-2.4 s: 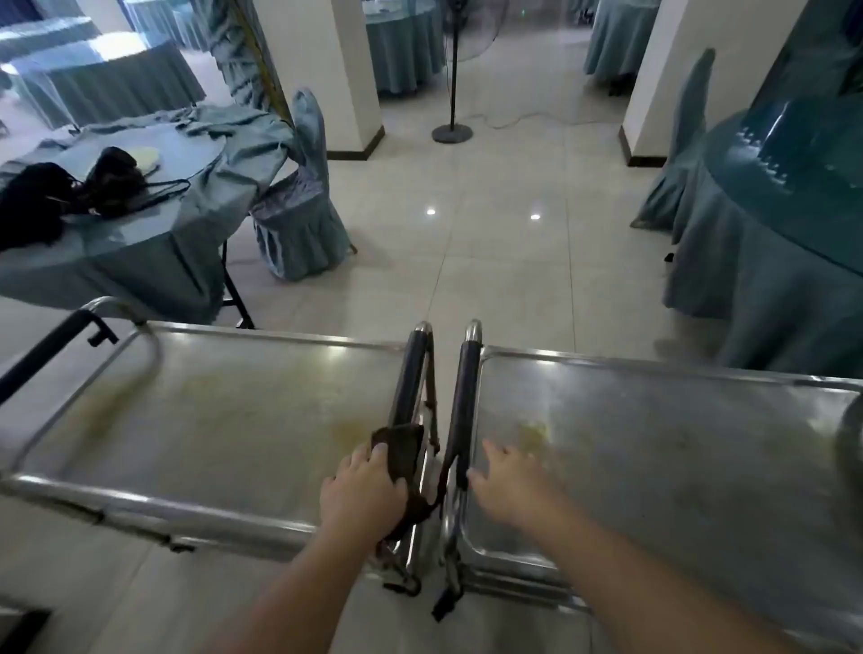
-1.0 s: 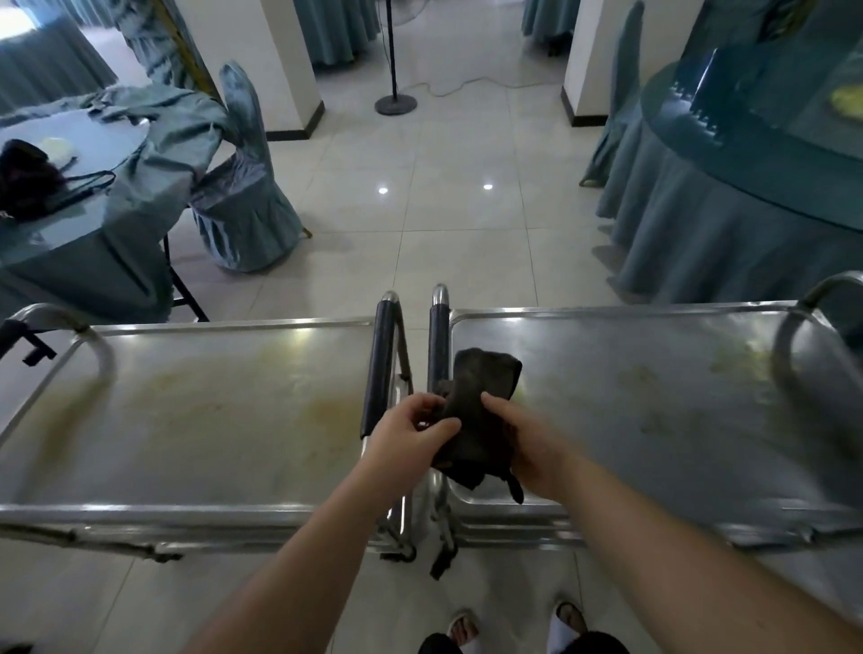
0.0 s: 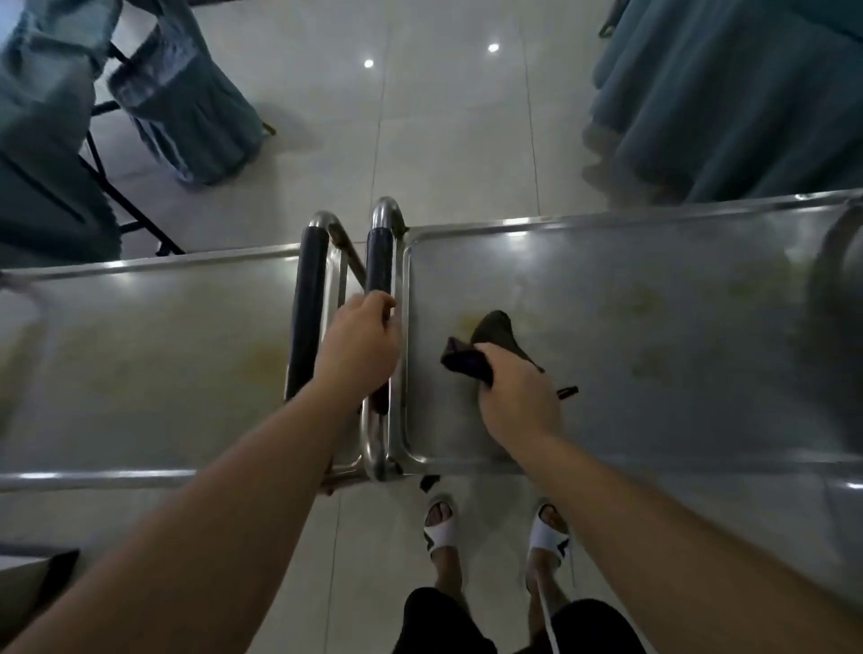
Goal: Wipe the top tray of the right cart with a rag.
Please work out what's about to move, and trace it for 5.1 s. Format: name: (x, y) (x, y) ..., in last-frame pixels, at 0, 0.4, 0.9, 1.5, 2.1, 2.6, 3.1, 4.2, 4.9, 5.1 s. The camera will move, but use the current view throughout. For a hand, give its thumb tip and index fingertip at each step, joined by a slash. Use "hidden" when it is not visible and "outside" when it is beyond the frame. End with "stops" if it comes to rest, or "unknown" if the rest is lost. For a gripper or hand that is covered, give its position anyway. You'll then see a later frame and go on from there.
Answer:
dark cleaning rag: (494, 351) (450, 416) (445, 352) (455, 280) (493, 338) (510, 268) (579, 419) (629, 413) (619, 243) (628, 279)
left hand: (396, 312)/(395, 304) (416, 293)/(406, 258) (409, 284)/(385, 251) (412, 287)/(387, 252) (416, 286)/(394, 253) (416, 289)/(394, 253) (424, 297)/(397, 255) (423, 290)/(396, 258) stops
right hand: (487, 375)/(474, 347) (414, 483)/(418, 441) (405, 373)/(417, 331) (421, 295)/(435, 268) (466, 361)/(471, 325) (480, 280)/(491, 253) (552, 449)/(557, 406) (604, 443)/(605, 402) (593, 246)/(594, 220) (604, 296)/(604, 265)

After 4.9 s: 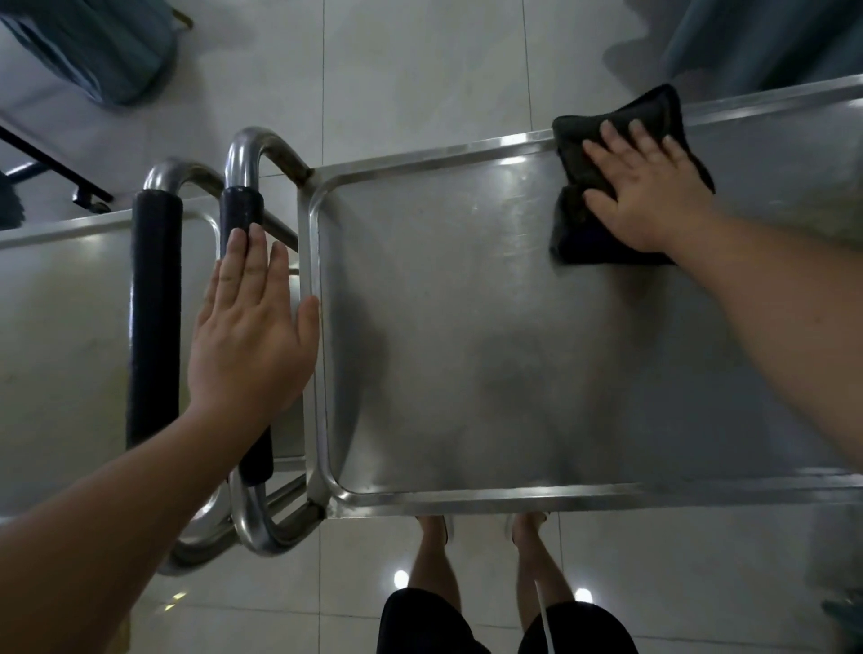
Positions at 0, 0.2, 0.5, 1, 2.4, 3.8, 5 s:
dark cleaning rag: (627, 178) (638, 238) (694, 427) (356, 434) (513, 310) (613, 172) (535, 443)
right hand: (588, 185)/(592, 139) (600, 266)/(602, 214) (658, 464)/(664, 406) (320, 477)/(323, 420) (483, 341)/(489, 291) (561, 157)/(615, 133) (518, 493)/(510, 433)

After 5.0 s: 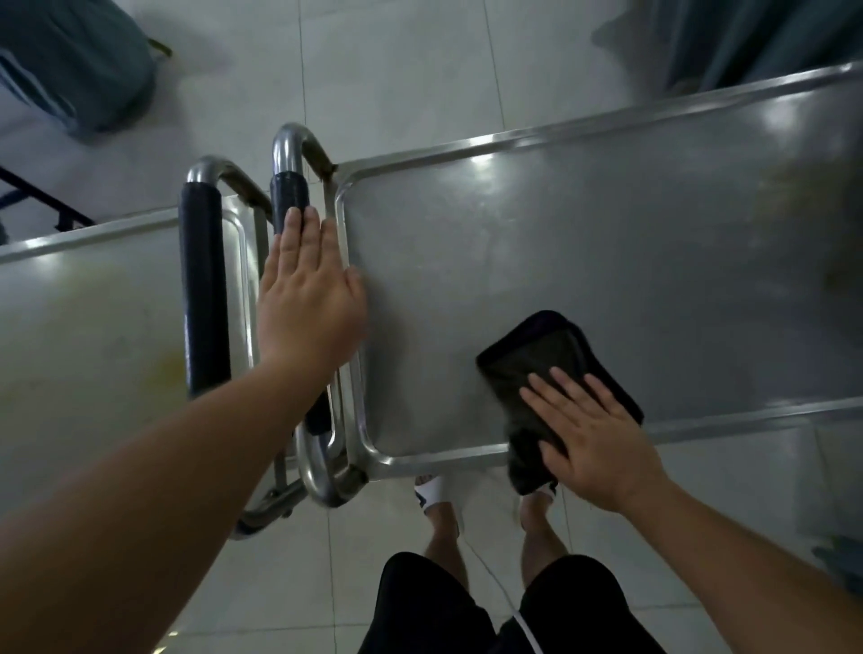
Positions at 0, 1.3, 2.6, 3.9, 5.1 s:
dark cleaning rag: (553, 394) (717, 357) (698, 277) outside outside
left hand: (349, 262)/(318, 215) (618, 288)/(598, 245) (608, 292)/(581, 251) stops
right hand: (542, 440)/(529, 388) (665, 365)/(677, 314) (665, 297)/(650, 250) (859, 100)/outside (849, 95)/outside

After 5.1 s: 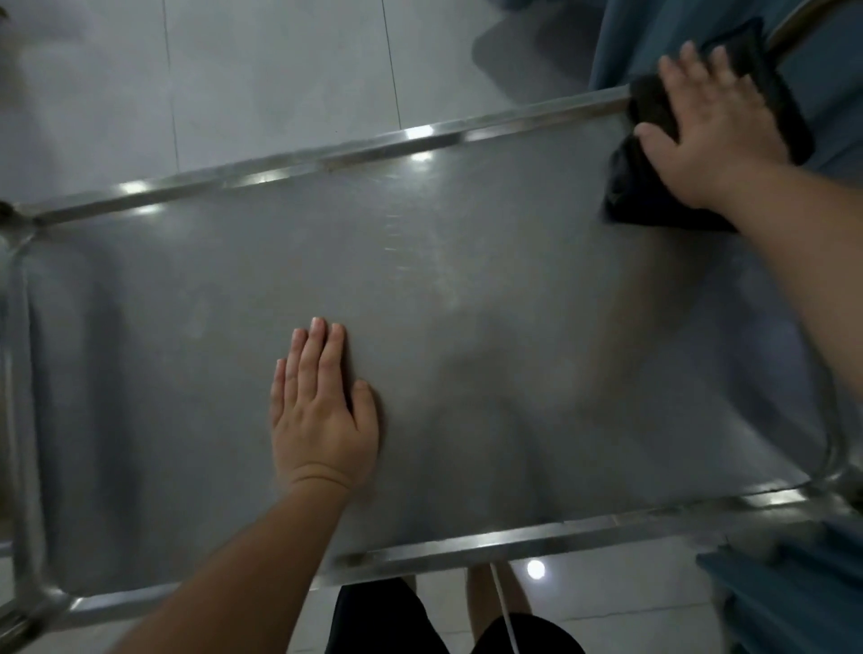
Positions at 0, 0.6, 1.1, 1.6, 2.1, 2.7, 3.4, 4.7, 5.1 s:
dark cleaning rag: (708, 135) (780, 468) (629, 261) (579, 183) (553, 437) (409, 195) (430, 470) (395, 499) (412, 531)
left hand: (354, 382)/(326, 327) (357, 382)/(328, 328) (353, 377)/(322, 323) (350, 377)/(320, 322) (353, 380)/(324, 324) (354, 377)/(324, 323) (192, 390)/(177, 337) (206, 406)/(186, 350) (204, 421)/(185, 365)
right hand: (639, 125)/(669, 64) (719, 487)/(741, 421) (561, 271)/(575, 207) (515, 177)/(541, 116) (494, 460)/(503, 394) (347, 187)/(361, 130) (382, 519)/(395, 451) (330, 610)/(364, 480) (422, 611)/(368, 547)

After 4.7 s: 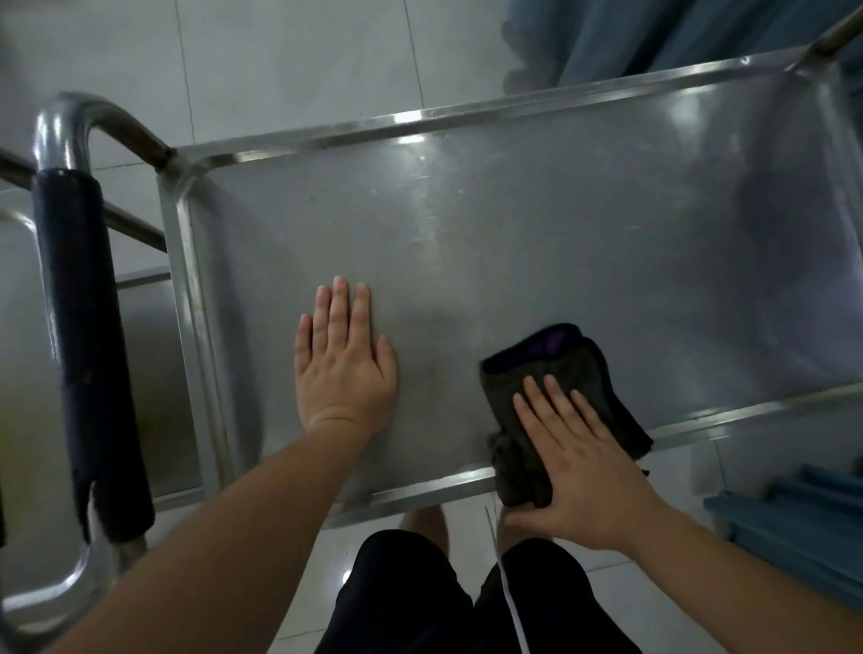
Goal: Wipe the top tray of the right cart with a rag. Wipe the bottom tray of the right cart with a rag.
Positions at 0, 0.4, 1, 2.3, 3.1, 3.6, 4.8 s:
dark cleaning rag: (557, 409) (566, 438) (643, 545) outside (374, 495) (330, 435) (371, 374)
left hand: (378, 336)/(353, 286) (389, 345)/(363, 296) (479, 603)/(452, 547) outside (313, 522)/(290, 506) (284, 467)/(290, 469) (284, 472)/(281, 468)
right hand: (506, 507)/(522, 397) (579, 505)/(530, 453) (627, 583)/(593, 554) outside (390, 511)/(374, 485) (327, 449)/(307, 432) (339, 392)/(346, 359)

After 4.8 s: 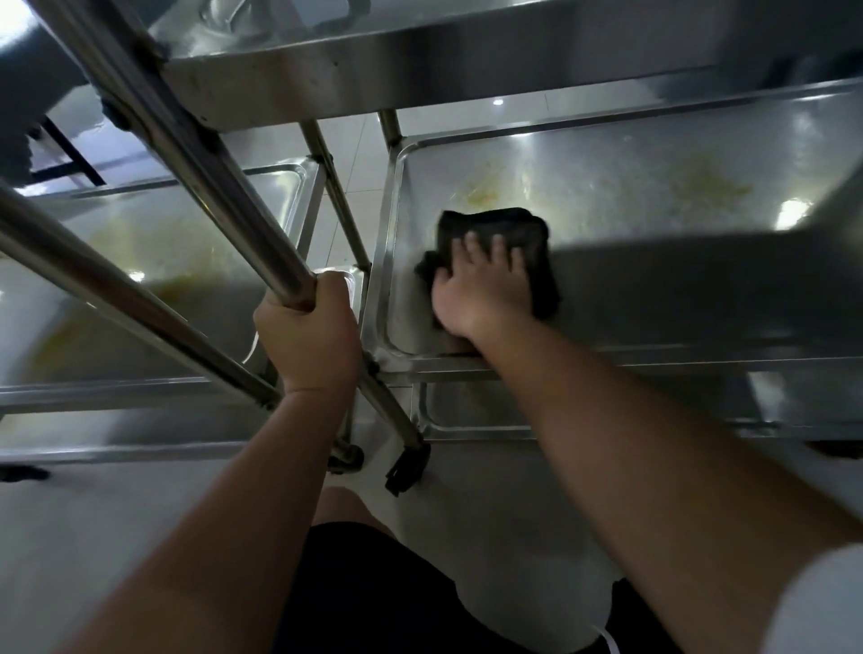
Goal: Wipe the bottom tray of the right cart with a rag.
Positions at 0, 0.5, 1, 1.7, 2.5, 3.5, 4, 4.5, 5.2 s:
dark cleaning rag: (492, 259) (693, 223) (452, 225) (695, 290) (475, 308) (738, 287) outside outside outside
left hand: (331, 280)/(326, 312) (333, 282)/(330, 309) (330, 280)/(325, 306) (333, 280)/(329, 313) (329, 281)/(332, 304) (660, 336)/(642, 341) (734, 301)/(696, 271) (728, 308)/(690, 270) (723, 309)/(682, 277)
right hand: (440, 267)/(458, 239) (641, 214)/(660, 200) (404, 231)/(425, 210) (629, 284)/(644, 259) (438, 330)/(424, 298) (688, 309)/(669, 270) outside (819, 215)/(818, 192) outside

